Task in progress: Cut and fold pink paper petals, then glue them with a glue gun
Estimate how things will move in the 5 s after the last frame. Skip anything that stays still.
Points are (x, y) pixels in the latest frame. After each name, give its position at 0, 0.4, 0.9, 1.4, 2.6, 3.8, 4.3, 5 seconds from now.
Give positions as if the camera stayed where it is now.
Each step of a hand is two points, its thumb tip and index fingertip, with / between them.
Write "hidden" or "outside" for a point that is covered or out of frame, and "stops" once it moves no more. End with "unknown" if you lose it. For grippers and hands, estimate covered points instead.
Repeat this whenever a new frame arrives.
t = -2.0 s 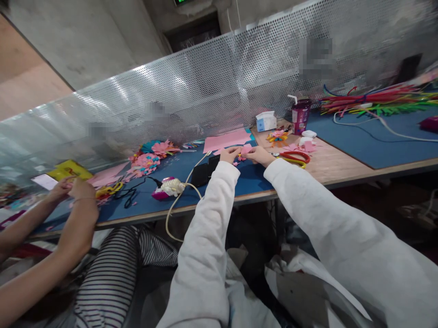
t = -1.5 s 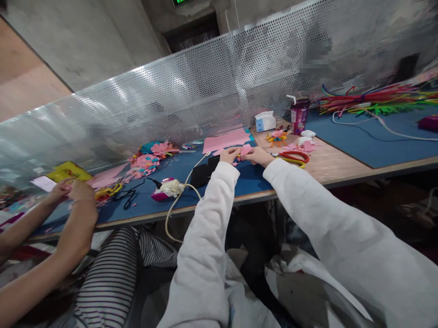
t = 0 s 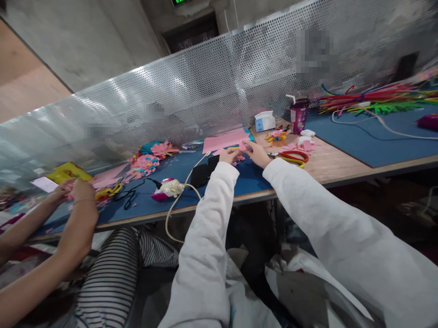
right hand: (243, 152)/(239, 143) (244, 151)/(241, 144) (243, 151)/(240, 144) (245, 149)/(240, 150) (242, 152)/(239, 151) (240, 147)/(248, 147) stops

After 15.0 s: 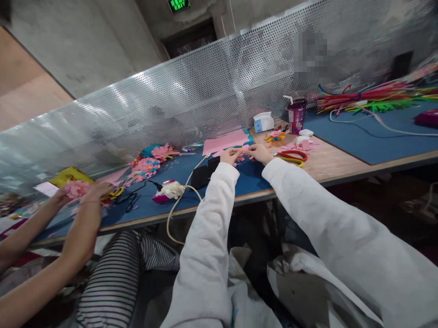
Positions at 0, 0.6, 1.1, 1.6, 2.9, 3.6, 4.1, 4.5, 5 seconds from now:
right hand: (239, 153)/(247, 155) (241, 159)/(246, 159) (241, 158)/(245, 159) (241, 157)/(248, 158) (240, 157)/(242, 159) (241, 148)/(241, 152) (242, 143)/(246, 153) stops

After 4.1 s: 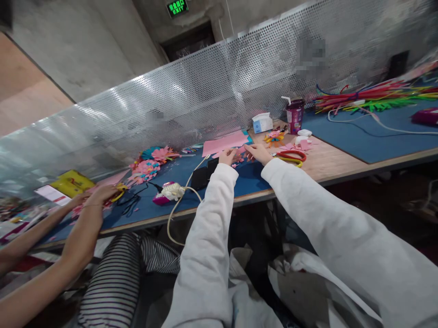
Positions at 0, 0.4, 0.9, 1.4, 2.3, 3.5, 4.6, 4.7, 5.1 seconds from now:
left hand: (239, 147)/(236, 151) (240, 148)/(237, 150) (243, 153)/(239, 148) (239, 154)/(235, 151) (235, 151)/(234, 151) (241, 152)/(235, 150) (245, 155)/(239, 150) (245, 155)/(239, 151) (242, 155)/(239, 151)
right hand: (241, 144)/(245, 154) (240, 145)/(245, 154) (243, 144)/(248, 152) (239, 156)/(242, 157) (243, 154)/(238, 151) (242, 154)/(243, 156) (246, 152)/(245, 154) (246, 152)/(245, 154) (244, 147)/(246, 153)

